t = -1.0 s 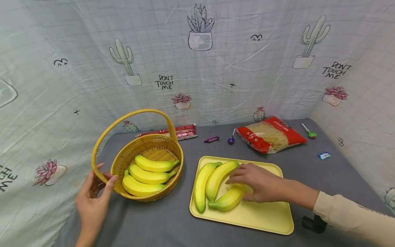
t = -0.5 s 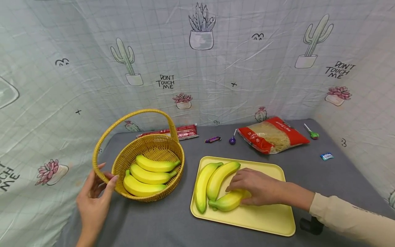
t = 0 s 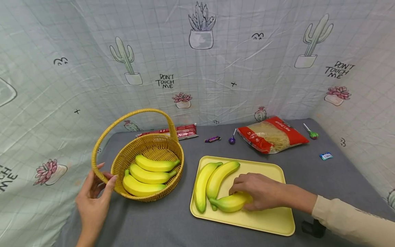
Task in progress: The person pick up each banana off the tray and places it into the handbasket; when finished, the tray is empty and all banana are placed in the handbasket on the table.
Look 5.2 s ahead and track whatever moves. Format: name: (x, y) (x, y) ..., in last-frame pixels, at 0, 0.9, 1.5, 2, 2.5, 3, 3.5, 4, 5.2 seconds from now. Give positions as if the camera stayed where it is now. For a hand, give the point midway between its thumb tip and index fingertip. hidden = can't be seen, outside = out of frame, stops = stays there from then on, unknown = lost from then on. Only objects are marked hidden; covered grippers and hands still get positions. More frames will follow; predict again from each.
yellow banana: (234, 202) (221, 191) (199, 178) (180, 169) (162, 161) (152, 157) (147, 154) (146, 150) (152, 153)
right hand: (236, 202) (224, 193) (200, 179) (181, 170) (163, 163) (153, 159) (146, 156) (146, 152) (143, 151)

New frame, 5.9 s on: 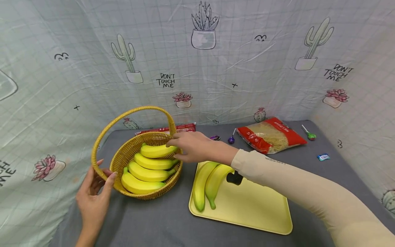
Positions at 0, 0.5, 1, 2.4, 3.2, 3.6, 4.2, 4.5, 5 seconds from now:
yellow banana: (215, 180) (215, 180) (215, 180) (222, 187) (220, 183) (212, 171) (203, 167) (196, 165) (179, 161)
right hand: (169, 153) (192, 162) (208, 173) (220, 186) (220, 182) (215, 171) (202, 164) (195, 163) (180, 156)

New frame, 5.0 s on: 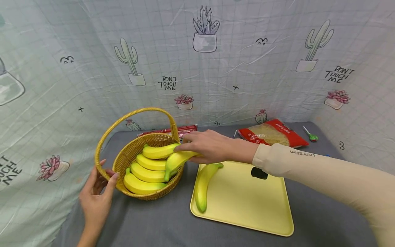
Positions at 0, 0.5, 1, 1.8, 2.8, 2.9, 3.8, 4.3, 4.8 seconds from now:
yellow banana: (179, 158) (162, 159) (146, 164) (138, 169) (138, 167) (138, 165) (146, 167) stops
right hand: (181, 157) (164, 158) (147, 162) (135, 165) (138, 164) (139, 164) (149, 165) (185, 174) (200, 186)

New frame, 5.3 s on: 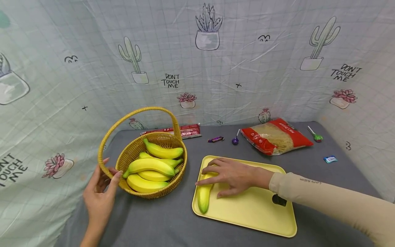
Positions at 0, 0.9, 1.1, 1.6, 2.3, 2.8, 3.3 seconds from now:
yellow banana: (205, 185) (208, 184) (204, 177) (182, 160) (158, 155) (150, 152) (150, 148)
right hand: (206, 191) (211, 184) (206, 178) (186, 160) (160, 154) (152, 150) (149, 147)

